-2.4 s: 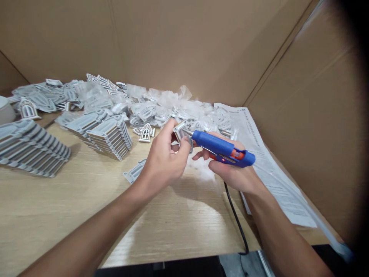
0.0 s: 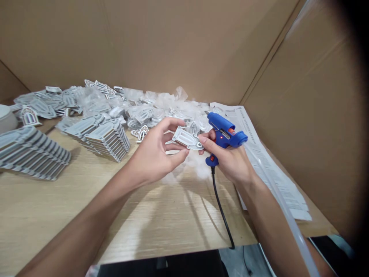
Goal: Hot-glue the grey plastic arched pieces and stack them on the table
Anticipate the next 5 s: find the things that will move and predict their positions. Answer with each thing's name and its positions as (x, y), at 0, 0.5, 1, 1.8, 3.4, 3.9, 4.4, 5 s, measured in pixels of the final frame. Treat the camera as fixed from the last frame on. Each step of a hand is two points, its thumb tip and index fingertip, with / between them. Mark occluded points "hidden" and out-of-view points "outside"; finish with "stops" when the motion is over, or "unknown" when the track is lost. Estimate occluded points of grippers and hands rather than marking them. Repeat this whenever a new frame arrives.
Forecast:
blue hot glue gun: (223, 132) (227, 130) (222, 135) (214, 140) (192, 149) (199, 144) (219, 133) (221, 134)
grey plastic arched piece: (187, 139) (189, 143) (186, 154) (136, 165) hidden hidden (134, 169) (134, 169)
grey plastic arched piece: (142, 134) (142, 134) (142, 134) (142, 134) (142, 134) hidden hidden (183, 142)
left hand: (193, 151)/(188, 127) (184, 152)/(178, 148) (159, 168)/(154, 196) (135, 173)/(130, 164) (146, 166)/(153, 168) (169, 132)/(162, 128) unknown
right hand: (196, 136)/(208, 142) (200, 139)/(214, 141) (196, 145)/(210, 146) (188, 150)/(199, 149) (185, 160)/(191, 154) (193, 159)/(197, 153) (199, 145)/(208, 144) (200, 146)/(209, 142)

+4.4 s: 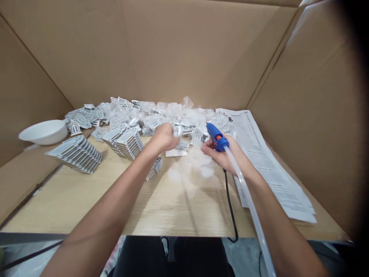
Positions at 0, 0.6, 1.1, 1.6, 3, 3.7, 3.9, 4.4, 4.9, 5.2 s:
blue hot glue gun: (217, 138) (218, 138) (216, 143) (216, 144) (211, 151) (210, 155) (210, 155) (210, 155) (208, 155) (206, 156)
grey plastic arched piece: hidden (186, 145) (188, 153) (194, 156) (177, 141) stops
right hand: (200, 147)/(208, 147) (201, 148)/(208, 145) (200, 157)/(207, 148) (200, 159)/(206, 149) (197, 160)/(189, 148) (200, 167)/(187, 155) (199, 167)/(187, 156) (203, 168)/(191, 162) (204, 167)/(188, 158) (202, 167)/(191, 163)

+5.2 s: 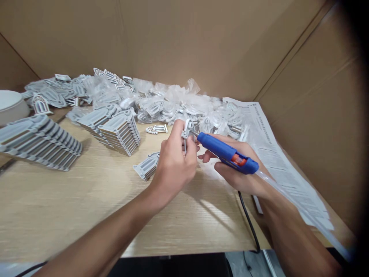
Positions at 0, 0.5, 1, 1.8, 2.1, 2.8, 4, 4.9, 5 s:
blue hot glue gun: (227, 153) (245, 136) (271, 127) (251, 149) (246, 150) (242, 152) (230, 153) (275, 129) (264, 128)
grey plastic arched piece: (188, 133) (190, 135) (201, 146) (196, 133) (196, 135) (194, 134) (192, 135) (212, 159) (210, 155)
left hand: (194, 139)/(190, 140) (199, 135)/(191, 133) (210, 146)/(198, 142) (200, 132)/(199, 136) (202, 134)/(198, 140) (204, 138)/(194, 142) (195, 139)/(193, 143) (215, 157)/(211, 162) (215, 154)/(210, 157)
right hand: (218, 167)/(207, 162) (222, 149)/(224, 145) (250, 146)/(258, 135) (227, 169)/(217, 145) (226, 169)/(210, 137) (226, 170)/(206, 142) (221, 169)/(208, 160) (241, 146)/(250, 137) (235, 140)/(242, 135)

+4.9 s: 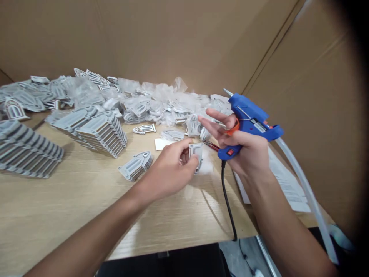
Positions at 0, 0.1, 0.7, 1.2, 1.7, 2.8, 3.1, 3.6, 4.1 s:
blue hot glue gun: (249, 123) (242, 123) (222, 129) (223, 130) (226, 130) (227, 137) (229, 137) stops
grey plastic arched piece: (196, 155) (194, 152) (183, 135) (184, 142) (127, 160) (178, 160) stops
left hand: (199, 153)/(195, 158) (198, 151)/(194, 154) (189, 141)/(182, 126) (175, 150)/(181, 138) (131, 166)/(125, 153) (183, 160)/(172, 158) (188, 159)/(174, 158) (187, 160)/(176, 156) (191, 162)/(177, 154)
right hand: (221, 142)/(229, 132) (218, 136)/(223, 130) (197, 133)/(206, 137) (198, 132)/(204, 137) (202, 129)/(207, 134) (188, 152)/(204, 146) (188, 152)/(204, 147) (192, 150)/(205, 144) (193, 151)/(204, 146)

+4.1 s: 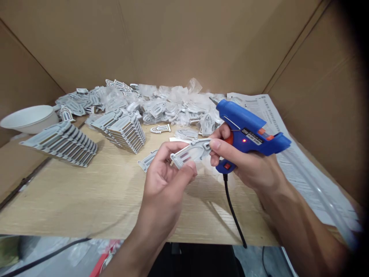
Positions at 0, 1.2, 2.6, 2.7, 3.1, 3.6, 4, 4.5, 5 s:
blue hot glue gun: (246, 132) (251, 127) (250, 129) (249, 129) (242, 136) (239, 131) stops
grey plastic arched piece: (191, 152) (196, 143) (196, 150) (196, 153) (197, 159) (152, 155) stops
left hand: (202, 156)/(189, 149) (171, 166)/(180, 204) unknown
right hand: (205, 146)/(217, 142) (213, 136)/(228, 134) (215, 142)/(227, 136) (216, 144)/(227, 138) (212, 155)/(221, 144) (210, 143)/(219, 139) (209, 139)/(220, 137) stops

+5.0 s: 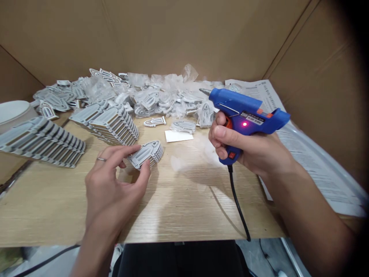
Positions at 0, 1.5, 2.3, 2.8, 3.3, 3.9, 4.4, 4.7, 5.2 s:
blue hot glue gun: (244, 115) (243, 116) (208, 139) (211, 135) (264, 101) (232, 115) (233, 115) (254, 102) (244, 108)
grey plastic arched piece: hidden hidden hidden (175, 105) (194, 126) (203, 135) (199, 137) (203, 133) (200, 130)
right hand: (208, 130)/(220, 127) (210, 128)/(221, 125) (211, 155)/(209, 144) (207, 152)/(208, 143) (222, 122)/(237, 120) (200, 137)/(215, 120) (204, 134)/(215, 123) (227, 98)/(225, 111) (209, 120)/(228, 130)

